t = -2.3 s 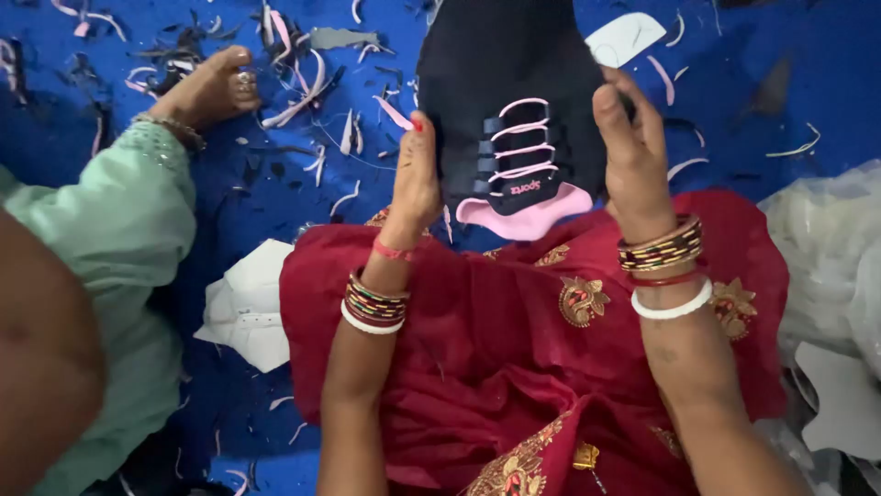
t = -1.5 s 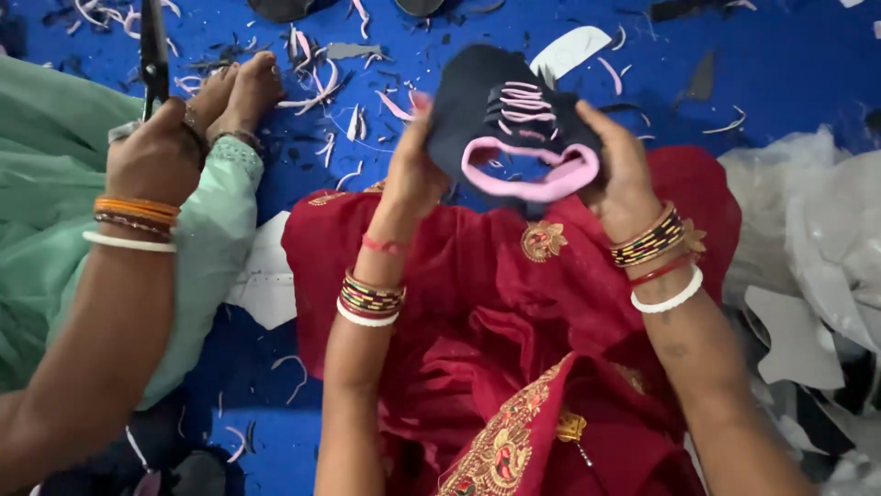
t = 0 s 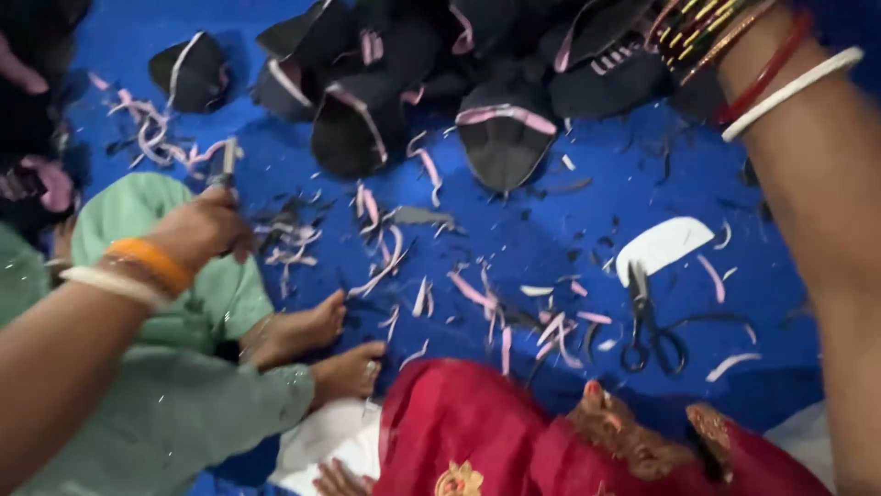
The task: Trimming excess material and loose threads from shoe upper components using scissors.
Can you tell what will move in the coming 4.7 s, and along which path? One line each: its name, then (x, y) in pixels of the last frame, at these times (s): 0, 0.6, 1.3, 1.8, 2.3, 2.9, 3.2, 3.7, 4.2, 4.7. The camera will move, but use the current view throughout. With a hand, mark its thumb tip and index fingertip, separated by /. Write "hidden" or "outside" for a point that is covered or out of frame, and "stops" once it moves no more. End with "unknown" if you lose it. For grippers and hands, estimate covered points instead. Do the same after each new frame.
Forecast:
navy shoe upper with pink collar and laces: hidden hidden hidden (493, 128) (559, 164) (591, 178) (588, 180) (638, 176) (557, 229) (565, 258)
navy shoe upper with pink collar and laces: hidden outside (460, 79) (466, 207) (488, 248) (510, 245) (504, 252) (506, 362) stops
navy shoe upper with pink collar and laces: hidden hidden hidden (441, 104) (420, 193) stops
navy shoe upper with pink collar and laces: hidden hidden outside (346, 47) (382, 130) stops
left hand: (239, 247)/(238, 242) (373, 56)/outside (364, 83)/(327, 81) (368, 158)/(332, 113) (533, 354)/(552, 310) (559, 274)/(553, 253) (560, 254)/(553, 241) (586, 347)/(581, 283) (521, 294)/(533, 262) (516, 313)/(540, 267)

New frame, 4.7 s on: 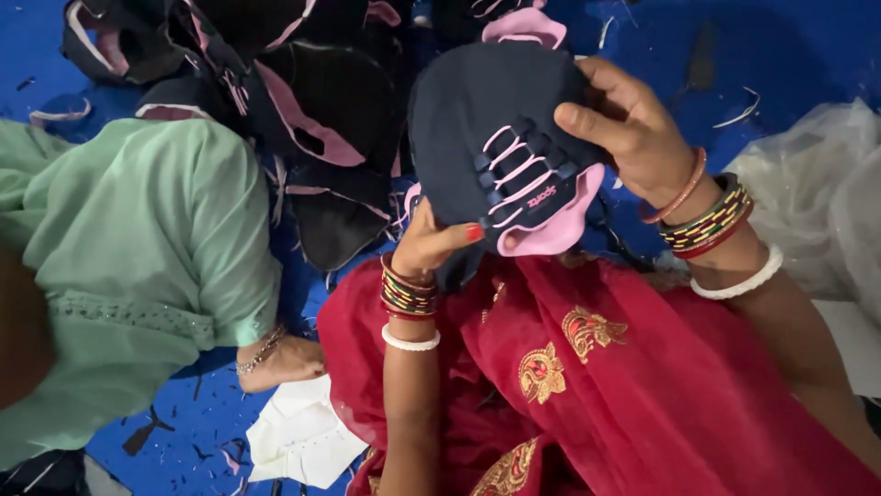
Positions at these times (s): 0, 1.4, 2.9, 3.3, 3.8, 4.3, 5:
left hand: (465, 222)/(478, 169) (495, 224)/(484, 171) (496, 206)/(491, 189) (495, 202)/(490, 188) (499, 203)/(491, 188) (480, 196)/(474, 180) (491, 198)/(487, 185)
right hand: (561, 118)/(549, 81) (573, 162)/(579, 155) (563, 157)/(571, 148) (554, 176)/(556, 162) (552, 175)/(553, 164) (569, 164)/(570, 155) (561, 177)/(541, 169)

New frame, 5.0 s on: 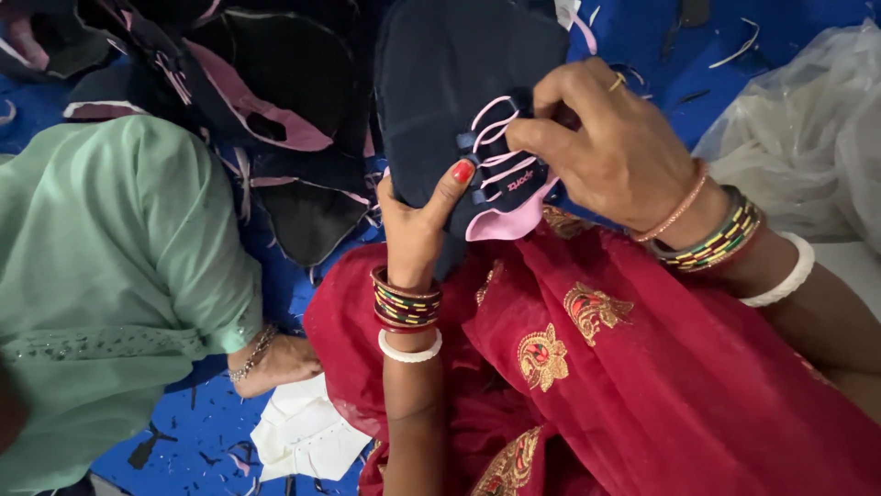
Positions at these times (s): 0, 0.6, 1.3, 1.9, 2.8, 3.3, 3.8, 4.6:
navy shoe upper with pink collar and laces: (471, 110) (454, 110) (434, 104) (498, 137) (485, 92) hidden hidden hidden
navy shoe upper with pink collar and laces: (452, 252) (452, 252) (452, 252) (452, 252) (452, 252) (426, 221) (445, 246) (512, 86)
left hand: (466, 170)/(460, 155) (449, 163)/(442, 143) (368, 155)/(398, 117) (445, 192)/(470, 183) (482, 167)/(374, 107) (535, 246)/(491, 152) (420, 237)/(422, 166) (427, 180)/(452, 121)
right hand: (541, 142)/(518, 136) (532, 153)/(542, 140) (572, 110)/(565, 88) (557, 124)/(542, 66) (557, 103)/(543, 58) unknown

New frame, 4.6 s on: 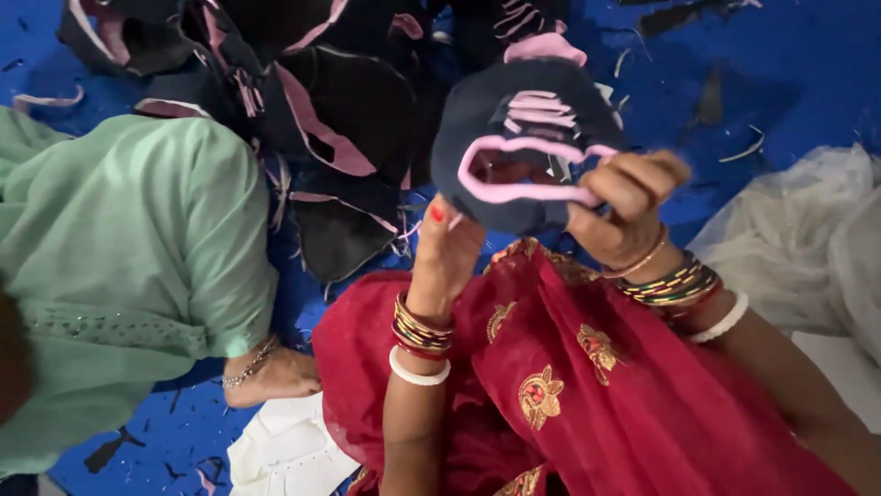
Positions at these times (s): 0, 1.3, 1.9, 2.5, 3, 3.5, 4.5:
navy shoe upper with pink collar and laces: (527, 141) (509, 166) (519, 174) (463, 185) (667, 192) hidden hidden
navy shoe upper with pink collar and laces: (344, 113) (344, 113) (344, 113) (344, 113) (344, 113) (344, 113) (467, 155)
left hand: (439, 210)/(468, 164) (473, 219)/(478, 185) (479, 207)/(488, 205) (397, 167)/(433, 160) (441, 182)/(450, 161) (438, 178)/(441, 163) (378, 191)/(421, 149)
right hand: (580, 187)/(574, 212) (577, 160)/(601, 131) (578, 167)/(600, 105) (642, 187)/(660, 201) (632, 134)/(633, 104) (368, 61)/(389, 38) (549, 106)/(527, 110)

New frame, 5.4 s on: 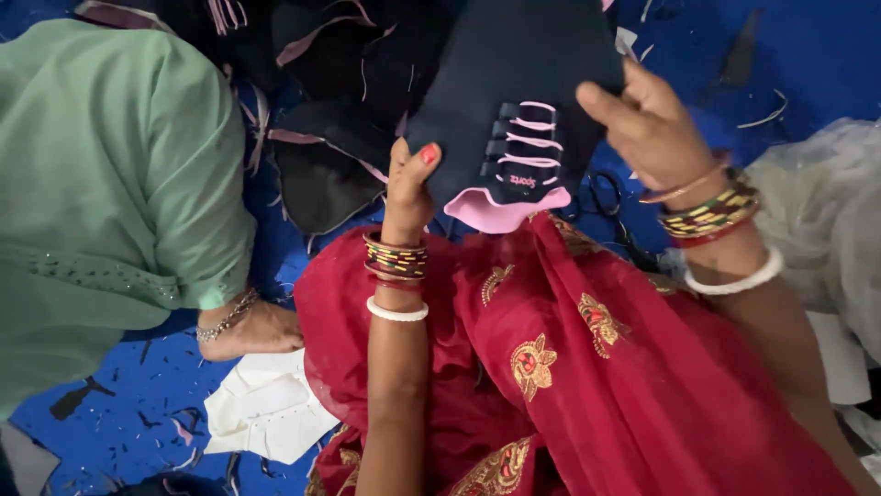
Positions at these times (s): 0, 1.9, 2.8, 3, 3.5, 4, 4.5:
navy shoe upper with pink collar and laces: hidden outside (505, 96) (504, 107) (520, 132) (511, 139) (492, 133)
left hand: (421, 144)/(446, 119) (427, 127)/(421, 105) (468, 142)/(456, 99) (457, 129)/(465, 117) (445, 128)/(449, 107) (430, 116)/(456, 110) (405, 108)/(431, 117)
right hand: (596, 83)/(577, 44) outside (575, 50)/(563, 1) (563, 70)/(557, 24) (566, 76)/(580, 38) (586, 45)/(553, 19) (605, 39)/(606, 37)

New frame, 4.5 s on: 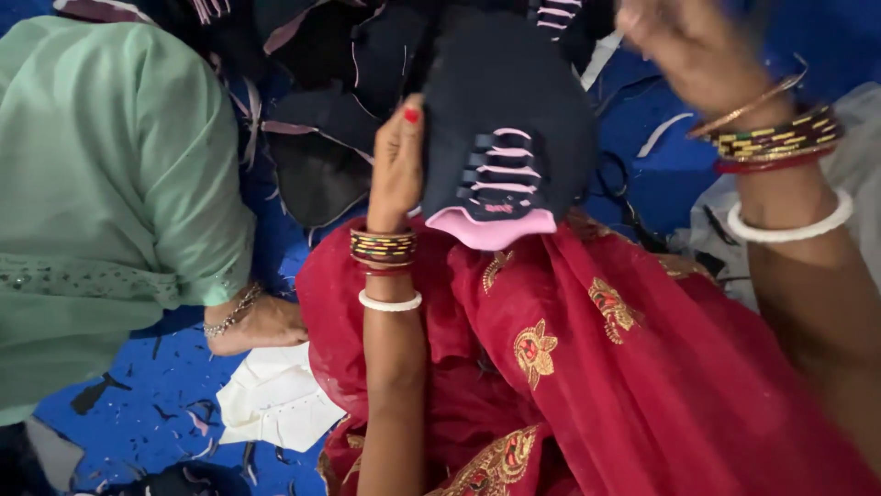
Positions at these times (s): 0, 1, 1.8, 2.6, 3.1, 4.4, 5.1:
navy shoe upper with pink collar and laces: hidden hidden (444, 34) (459, 53) (441, 56) stops
left hand: (413, 108)/(440, 116) (375, 107)/(372, 95) (401, 110)/(404, 83) (454, 111)/(434, 80) (459, 118)/(432, 85) (464, 114)/(451, 104) (467, 111)/(457, 103)

